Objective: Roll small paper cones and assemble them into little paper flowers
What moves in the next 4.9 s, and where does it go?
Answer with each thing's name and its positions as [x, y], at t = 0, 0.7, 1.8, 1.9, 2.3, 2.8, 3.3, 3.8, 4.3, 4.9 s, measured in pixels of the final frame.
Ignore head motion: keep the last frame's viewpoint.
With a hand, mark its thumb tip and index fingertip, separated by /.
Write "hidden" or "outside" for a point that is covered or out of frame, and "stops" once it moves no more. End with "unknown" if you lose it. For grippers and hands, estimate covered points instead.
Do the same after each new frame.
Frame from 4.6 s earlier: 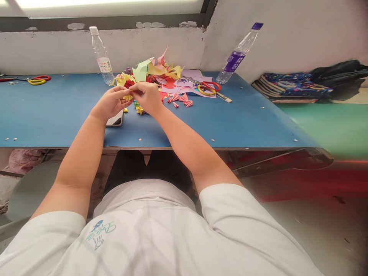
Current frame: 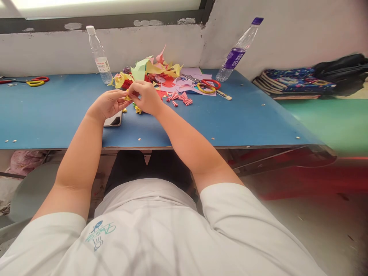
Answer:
small yellow paper flower: [127, 97] [120, 91] [124, 94] [125, 94] [126, 94] [125, 95] [125, 97] [128, 101] [130, 104] [131, 103]
left hand: [130, 94]/[126, 90] [120, 86]/[116, 84] [128, 84]/[120, 89] [130, 85]/[121, 89] [131, 86]/[126, 91] [127, 89]/[130, 88] [127, 91]/[128, 87] [132, 96]/[127, 94] [133, 99]/[127, 99] [132, 99]/[127, 97]
right hand: [131, 95]/[129, 98] [134, 93]/[128, 93] [131, 98]/[127, 97] [130, 98]/[128, 98] [124, 94]/[126, 91] [126, 91]/[123, 90] [127, 95]/[126, 95] stops

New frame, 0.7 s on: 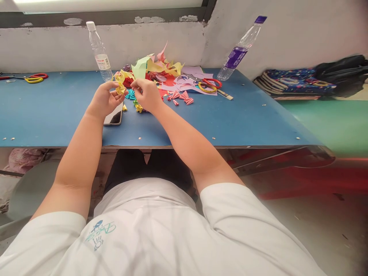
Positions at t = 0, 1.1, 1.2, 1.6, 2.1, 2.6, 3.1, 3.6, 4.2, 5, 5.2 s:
small yellow paper flower: [121, 89] [125, 92] [125, 92] [127, 92] [126, 93] [125, 95] [128, 100] [131, 102] stops
left hand: [120, 84]/[116, 82] [129, 82]/[120, 87] [130, 83]/[121, 87] [131, 85]/[126, 89] [127, 87]/[131, 86] [127, 89]/[129, 85] [132, 94]/[127, 92] [134, 98]/[127, 98] [132, 97]/[127, 96] stops
right hand: [134, 91]/[129, 92] [131, 96]/[128, 95] [130, 96]/[128, 96] [125, 93]/[127, 90] [127, 89]/[124, 88] [128, 93]/[126, 93] [132, 97]/[130, 96] [129, 94]/[129, 92] [132, 96]/[129, 94] [128, 94]/[128, 95] [129, 94]/[129, 95]

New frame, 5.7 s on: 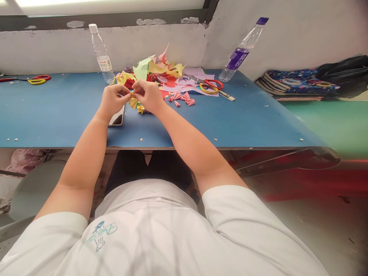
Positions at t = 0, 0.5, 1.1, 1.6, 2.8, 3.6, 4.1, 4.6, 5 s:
left hand: [130, 98]/[128, 97] [130, 98]/[131, 96] [130, 97]/[129, 96] [134, 96]/[129, 96] [133, 102]/[131, 101] [132, 101]/[132, 101] [132, 102]/[133, 103] [131, 102]/[133, 101] [132, 87]/[128, 89]
right hand: [130, 94]/[130, 92] [131, 93]/[129, 90] [126, 94]/[130, 94] [127, 94]/[131, 95] [127, 101]/[133, 97] [136, 102]/[137, 101] [135, 104]/[136, 102] [136, 102]/[138, 99] [134, 94]/[136, 93]

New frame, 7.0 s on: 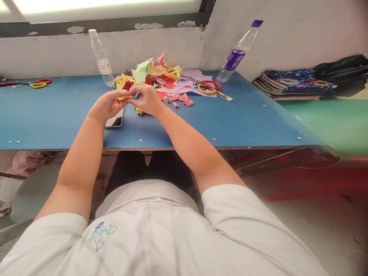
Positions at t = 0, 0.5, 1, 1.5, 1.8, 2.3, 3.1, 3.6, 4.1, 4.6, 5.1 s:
right hand: [122, 101]/[128, 99] [125, 96]/[130, 95] [125, 96]/[127, 94] [123, 97]/[128, 96] [124, 94]/[126, 92] [125, 94]/[127, 94] [129, 96]/[129, 99] [122, 97]/[132, 99] [130, 97]/[132, 98] [124, 93]/[130, 94] [129, 95]/[131, 96]

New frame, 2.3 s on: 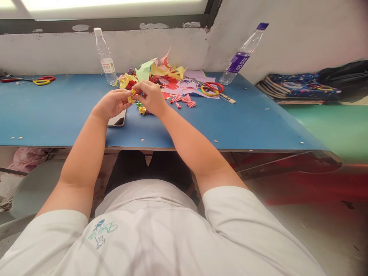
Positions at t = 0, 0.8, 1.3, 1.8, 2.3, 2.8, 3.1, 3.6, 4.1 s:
right hand: [128, 93]/[130, 93] [132, 95]/[132, 98] [125, 96]/[135, 99] [133, 96]/[135, 97] [127, 92]/[133, 93] [132, 94]/[134, 95] [132, 93]/[134, 94] [128, 98]/[135, 97] [135, 96]/[134, 95]

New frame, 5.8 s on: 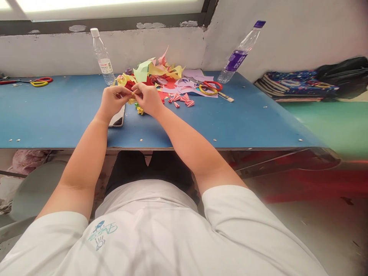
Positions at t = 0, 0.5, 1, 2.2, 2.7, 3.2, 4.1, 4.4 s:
right hand: [129, 94]/[130, 93] [134, 95]/[132, 97] [127, 94]/[132, 92] [126, 96]/[134, 94] [128, 98]/[136, 96] [129, 101]/[139, 97] [130, 106]/[141, 99] [127, 96]/[132, 92]

